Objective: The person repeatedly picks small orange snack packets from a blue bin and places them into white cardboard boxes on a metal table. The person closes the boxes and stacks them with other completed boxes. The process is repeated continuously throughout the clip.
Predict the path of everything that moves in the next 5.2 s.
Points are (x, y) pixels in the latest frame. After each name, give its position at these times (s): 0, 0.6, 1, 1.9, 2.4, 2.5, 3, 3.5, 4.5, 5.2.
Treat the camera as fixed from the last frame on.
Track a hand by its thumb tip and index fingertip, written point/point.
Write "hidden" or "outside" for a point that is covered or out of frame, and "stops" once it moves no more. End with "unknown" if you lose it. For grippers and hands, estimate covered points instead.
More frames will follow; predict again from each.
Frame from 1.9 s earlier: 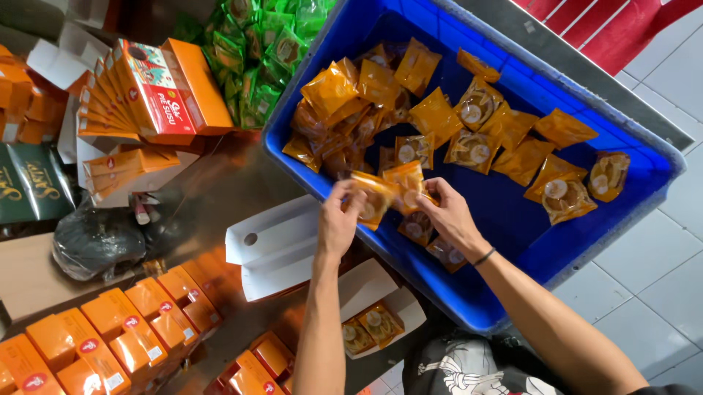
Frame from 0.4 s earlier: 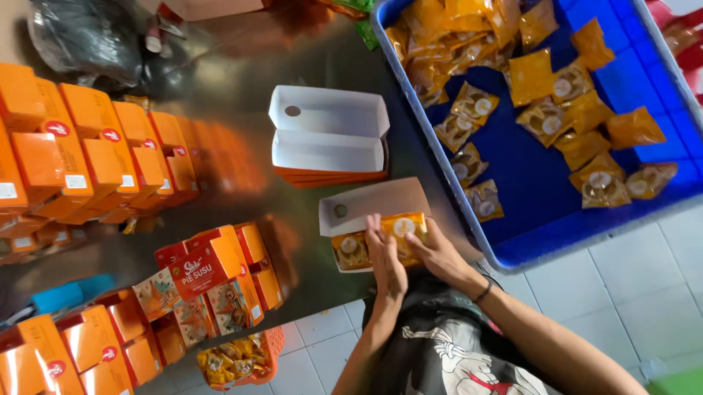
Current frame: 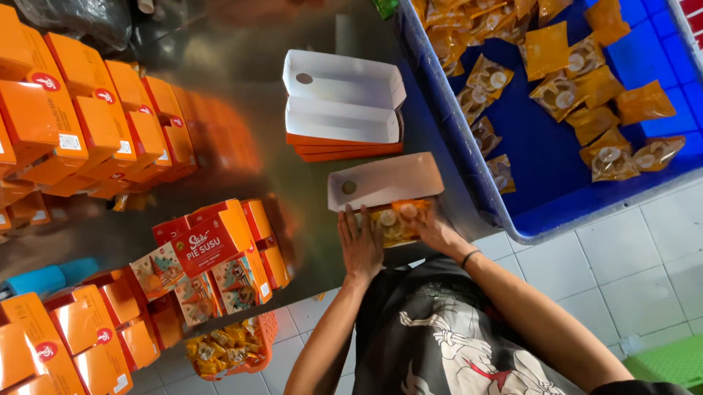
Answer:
orange Pie Susu box with white interior: (384, 200) (384, 200) (369, 206) (375, 218) (378, 232) (383, 233) (371, 228) (211, 300) (212, 294) (222, 291)
orange Pie Susu box with white interior: (344, 99) (344, 99) (344, 99) (344, 99) (344, 99) (344, 99) (344, 99) (344, 99) (344, 99) (400, 194)
left hand: (383, 231)/(365, 210) (373, 237)/(351, 222) (299, 216)/(320, 214) (334, 226)/(332, 222) (346, 237)/(337, 219) (368, 245)/(358, 225) (385, 257)/(368, 216) (230, 324)/(200, 331) (232, 292)/(202, 300) (340, 246)/(322, 236)
right hand: (410, 222)/(424, 201) (400, 235)/(397, 224) (444, 171)/(418, 180) (410, 180)/(408, 183) (404, 248)/(395, 207) (402, 260)/(399, 223) (416, 245)/(395, 202) (265, 306)/(226, 286) (247, 210)/(242, 204) (392, 254)/(382, 251)

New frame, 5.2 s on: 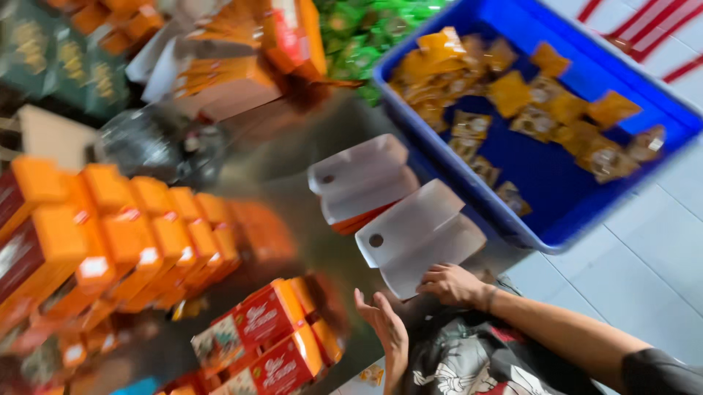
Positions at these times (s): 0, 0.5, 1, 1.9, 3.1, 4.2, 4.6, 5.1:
orange Pie Susu box with white interior: (420, 239) (429, 233) (429, 233) (429, 233) (429, 233) (429, 233) (441, 226) (436, 248)
bunch of orange snack packets: hidden hidden (439, 83) (500, 168) (494, 205) (433, 233) (425, 233) (431, 276)
left hand: (377, 301)/(359, 298) (388, 282)/(364, 276) (413, 304)/(388, 304) (486, 149)/(492, 155) (451, 217)/(468, 219) (415, 256)/(429, 239) (422, 256)/(420, 242) (409, 285)/(407, 286)
right hand: (430, 299)/(419, 298) (487, 163)/(476, 159) (439, 82)/(454, 81) (515, 186)/(516, 157) (541, 182)/(528, 172) (452, 233)/(453, 231) (433, 255)/(439, 236) (427, 283)/(435, 257)

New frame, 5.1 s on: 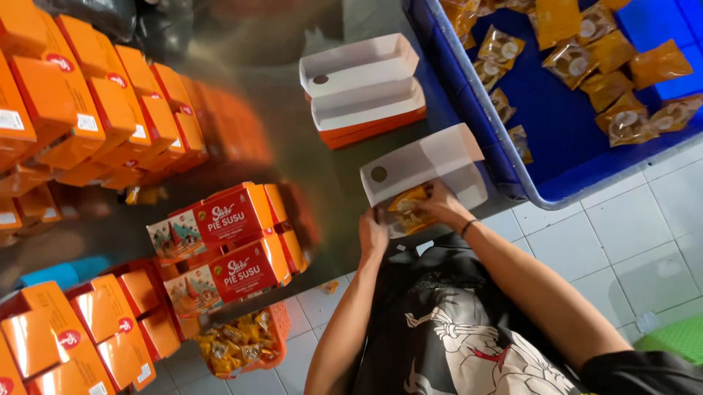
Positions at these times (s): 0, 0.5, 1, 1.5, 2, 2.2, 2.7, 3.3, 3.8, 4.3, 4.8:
bunch of orange snack packets: (411, 208) (394, 210) (383, 205) (385, 208) stops
bunch of orange snack packets: hidden hidden hidden outside (582, 28) (608, 49) (598, 59) (511, 95) (477, 126) (476, 143) (441, 168)
left hand: (387, 213)/(384, 213) (375, 214)/(370, 209) (407, 217)/(398, 194) (461, 125)/(452, 112) (554, 62)/(525, 56) (558, 51)/(551, 52) (521, 57)/(547, 67) (500, 82)/(515, 78) (459, 132)/(453, 126) (459, 157)/(453, 143) (429, 187)/(424, 177)
right hand: (405, 214)/(419, 190) (395, 219)/(412, 211) (511, 56)/(503, 62) outside (571, 43)/(572, 53) (567, 91)/(596, 64) (579, 92)/(598, 58) (587, 91)/(577, 85) (574, 96)/(551, 98) (499, 141)/(491, 126) (434, 182)/(448, 190)

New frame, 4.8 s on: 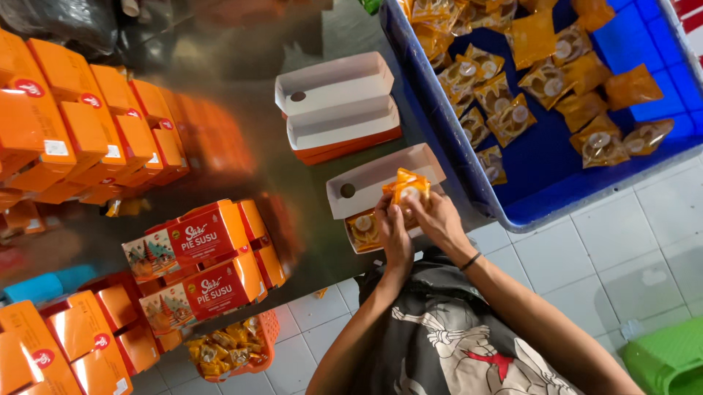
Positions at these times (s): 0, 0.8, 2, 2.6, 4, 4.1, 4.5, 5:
orange Pie Susu box with white interior: (384, 197) (384, 197) (384, 197) (384, 197) (375, 199) (372, 197) (373, 217) (378, 214)
bunch of orange snack packets: (406, 192) (389, 218) (385, 221) (385, 221) (385, 221) (385, 221) hidden hidden
bunch of orange snack packets: hidden hidden (462, 82) (427, 153) (410, 203) (410, 203) hidden hidden
left hand: (396, 210)/(393, 198) (394, 242)/(380, 219) (463, 84)/(450, 83) (444, 155)/(428, 156) (312, 216)/(314, 212) (300, 212)/(324, 210) (335, 228)/(336, 220) (386, 245)/(375, 208)
right hand: (402, 204)/(418, 210) (397, 232)/(405, 207) (486, 118)/(515, 102) (444, 181)/(464, 130) (446, 176)/(429, 188) (437, 159)/(412, 176) (409, 195)/(406, 185) (418, 223)/(393, 197)

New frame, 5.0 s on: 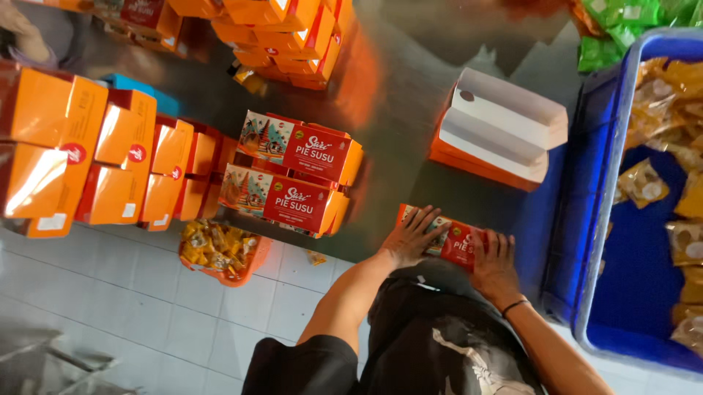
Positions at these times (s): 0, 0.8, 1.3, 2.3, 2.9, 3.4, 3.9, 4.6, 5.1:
orange Pie Susu box with white interior: (448, 238) (266, 142) (264, 148) hidden (278, 143) stops
orange Pie Susu box with white interior: (502, 126) (519, 116) (490, 221) (494, 233) (494, 233) (494, 233) (494, 233) (494, 233) (479, 229)
bunch of orange snack packets: hidden hidden hidden (654, 112) (684, 211) (644, 231) (510, 239) (500, 243) (459, 247)
left hand: (432, 267)/(450, 231) (285, 199)/(230, 158) (283, 185)/(236, 154) (654, 116)/(659, 91) outside/(683, 197) (677, 225)/(662, 217) (511, 221)/(508, 229) (478, 228)/(493, 224) (426, 233)/(421, 218)
right hand: (473, 270)/(473, 234) (524, 176)/(512, 172) (474, 283)/(468, 273) (655, 106)/(659, 124) (683, 235)/(681, 228) (655, 248)/(662, 243) (586, 248)/(604, 249) (522, 245)/(513, 237) (450, 242)/(459, 241)

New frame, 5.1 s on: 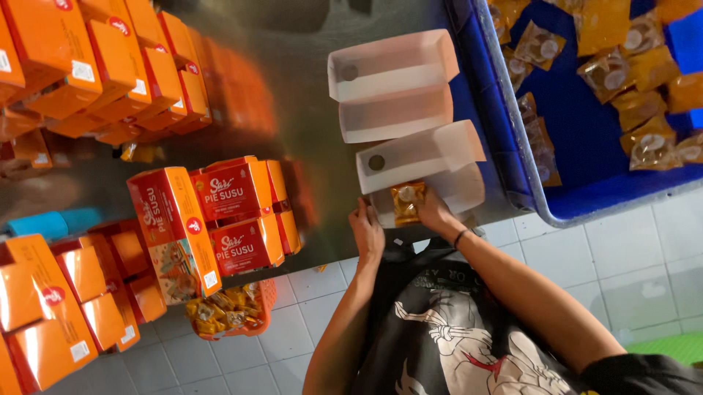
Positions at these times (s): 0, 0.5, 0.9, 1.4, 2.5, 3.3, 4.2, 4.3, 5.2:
bunch of orange snack packets: (408, 203) (395, 202) (389, 199) (389, 199) (389, 199) (389, 199) (394, 196) (389, 196) (422, 186)
bunch of orange snack packets: hidden hidden hidden (607, 82) (530, 72) (474, 165) (418, 195) (421, 192) (447, 187)
left hand: (372, 207)/(362, 196) (382, 205)/(372, 195) (532, 115)/(542, 103) (491, 144)/(490, 136) (543, 70)/(514, 72) (443, 149)/(461, 140) (413, 208)/(397, 184) (419, 208)/(410, 184) (459, 28)/outside
right hand: (397, 204)/(406, 196) (410, 205)/(405, 198) (504, 169)/(533, 145) (577, 113)/(617, 82) (535, 85)/(532, 95) (464, 174)/(456, 163) (419, 204)/(429, 193) (430, 199)/(437, 188) (538, 23)/(529, 31)

